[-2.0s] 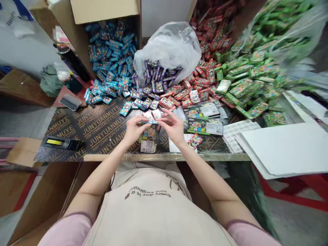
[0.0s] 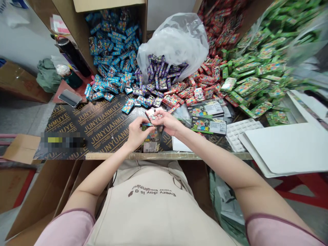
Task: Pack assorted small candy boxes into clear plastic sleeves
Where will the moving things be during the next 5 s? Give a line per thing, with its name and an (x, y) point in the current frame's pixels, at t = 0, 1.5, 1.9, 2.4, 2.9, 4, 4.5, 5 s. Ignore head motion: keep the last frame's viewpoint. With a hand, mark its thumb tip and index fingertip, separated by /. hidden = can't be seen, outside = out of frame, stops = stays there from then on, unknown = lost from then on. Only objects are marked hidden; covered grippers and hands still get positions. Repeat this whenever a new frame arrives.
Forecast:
clear printed sleeve filled with candy boxes: (152, 139) (85, 117) stops
clear sleeve with green and black print: (209, 126) (169, 114) (153, 134) (155, 138) (156, 132) (164, 130) (167, 137) (167, 138)
left hand: (155, 127)/(149, 124) (143, 121)/(144, 110) (151, 124)/(164, 126) (163, 134)/(166, 131) (158, 124)/(156, 130) (161, 137)/(160, 130) (159, 122)/(157, 125) (161, 132)/(165, 130)
right hand: (149, 122)/(154, 117) (181, 107)/(184, 105) (161, 120)/(169, 110) (165, 134)/(161, 125) (162, 126)/(160, 122) (166, 126)/(166, 120) (177, 119)/(171, 120) (175, 133)/(169, 129)

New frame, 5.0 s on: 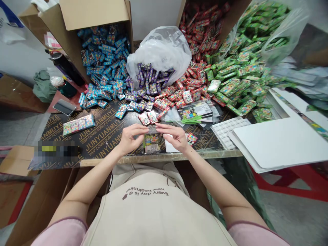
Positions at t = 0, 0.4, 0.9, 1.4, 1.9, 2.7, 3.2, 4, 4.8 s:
clear printed sleeve filled with candy boxes: (78, 124) (78, 124) (78, 124) (77, 124) (87, 120) stops
clear sleeve with green and black print: (152, 140) (151, 141) (148, 139) (133, 139) (133, 139) (136, 140) (134, 140) (135, 139) (130, 139)
small blue candy box: (121, 111) (121, 111) (121, 111) (121, 111) (120, 117) (152, 127) (155, 139) hidden hidden
small purple candy box: (142, 105) (142, 105) (142, 105) (142, 105) (142, 105) (142, 105) (142, 105) (143, 105) (148, 130)
left hand: (148, 135)/(151, 133) (149, 132)/(148, 131) (150, 129)/(153, 128) (93, 125)/(89, 122) (120, 122)/(113, 114) (140, 135)/(140, 126) (145, 147)/(145, 123) (147, 147)/(148, 131) (147, 129)/(145, 126)
right hand: (161, 135)/(156, 132) (156, 130)/(154, 129) (155, 128)/(152, 124) (136, 133)/(133, 126) (120, 124)/(115, 109) (149, 135)/(154, 115) (155, 146)/(155, 130) (142, 106)/(140, 103) (145, 138)/(148, 117)

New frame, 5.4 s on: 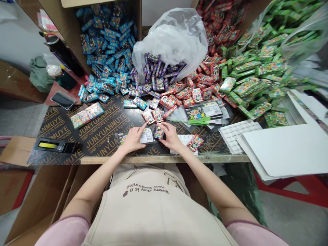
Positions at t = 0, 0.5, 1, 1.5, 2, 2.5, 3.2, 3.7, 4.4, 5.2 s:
clear sleeve with green and black print: (136, 138) (135, 137) (132, 140) (125, 140) (136, 137) (139, 137) (140, 137) stops
small red candy box: (149, 117) (149, 117) (147, 115) (150, 119) (156, 136) hidden hidden hidden hidden hidden
small green candy box: (228, 85) (228, 85) (228, 85) (228, 85) (228, 85) (228, 85) (183, 117) (167, 132) (163, 154) (167, 131)
left hand: (145, 145)/(146, 123) (143, 144)/(141, 120) (141, 150)/(143, 131) (138, 144)/(134, 120) (148, 146)/(150, 121) (153, 142)/(153, 120) (174, 125)/(171, 122) (170, 126)/(168, 131) (161, 151)/(164, 145) (147, 146)/(150, 124)
right hand: (159, 138)/(157, 125) (154, 136)/(155, 121) (145, 111)/(140, 112) (148, 127)/(145, 110) (153, 146)/(147, 126) (203, 102)/(215, 91) (190, 120)/(189, 114) (168, 143)/(170, 120) (173, 159)/(160, 132) (169, 137)/(170, 121)

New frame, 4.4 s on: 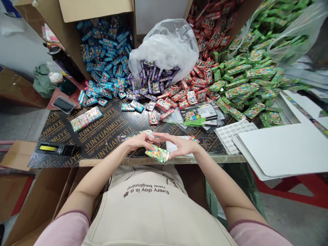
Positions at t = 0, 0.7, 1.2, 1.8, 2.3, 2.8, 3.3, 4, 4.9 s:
clear sleeve with green and black print: (136, 139) (139, 139) (142, 139) (144, 134) (152, 140) (154, 142) (156, 144) (160, 147) (160, 147)
small green candy box: (158, 154) (163, 132) (160, 138) hidden hidden hidden hidden hidden hidden
left hand: (155, 151)/(159, 145) (144, 147)/(146, 126) (142, 147)/(144, 123) (151, 142)/(145, 118) (145, 123)/(147, 126) (148, 129)/(149, 127) (152, 130)/(151, 130) (159, 135)/(162, 134) (159, 138)/(162, 138)
right hand: (167, 158)/(153, 133) (164, 138)/(164, 123) (161, 148)/(162, 126) (164, 135)/(172, 122) (160, 121)/(157, 124) (162, 125)/(160, 123) (160, 128)/(160, 129) (164, 134)/(161, 132) (166, 135)/(163, 137)

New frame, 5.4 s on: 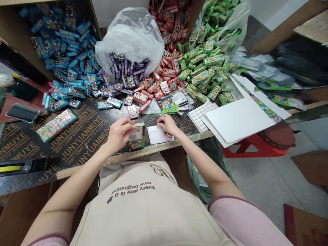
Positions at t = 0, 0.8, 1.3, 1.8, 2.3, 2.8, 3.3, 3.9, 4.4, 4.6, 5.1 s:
clear sleeve with green and black print: (136, 136) (135, 137) (132, 138) (135, 137) (120, 120) (132, 137) stops
left hand: (134, 127)/(136, 129) (134, 127)/(135, 128) (130, 128)/(130, 129) (134, 128)/(135, 125) (109, 125)/(95, 116) (133, 130)/(132, 126) (129, 126)/(128, 127) (128, 130)/(135, 127) (131, 128)/(134, 127) stops
right hand: (158, 123)/(158, 123) (150, 113)/(155, 111) (127, 126)/(128, 117) (133, 121)/(135, 114) (137, 123)/(138, 123) (137, 123)/(136, 122) (135, 124)/(136, 125) (152, 122)/(150, 114) (161, 126)/(159, 128) (161, 125)/(159, 123) (161, 124)/(162, 125)

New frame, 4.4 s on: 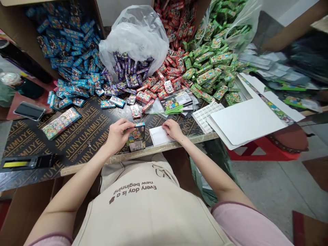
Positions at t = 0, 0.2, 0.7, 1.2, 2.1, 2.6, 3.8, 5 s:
clear sleeve with green and black print: (136, 137) (137, 136) (136, 138) (133, 138) (133, 137) (57, 124) (51, 120) (70, 106)
left hand: (134, 127)/(137, 127) (134, 128)/(137, 127) (134, 129)/(136, 128) (130, 128)/(132, 129) (137, 134)/(132, 128) (72, 122)/(67, 110) (60, 126)/(55, 112) (75, 113)/(75, 97)
right hand: (164, 126)/(163, 128) (164, 125)/(162, 123) (165, 124)/(165, 125) (132, 125)/(133, 114) (131, 123)/(132, 117) (130, 126)/(132, 125) (77, 112)/(71, 106) (98, 118)/(91, 112)

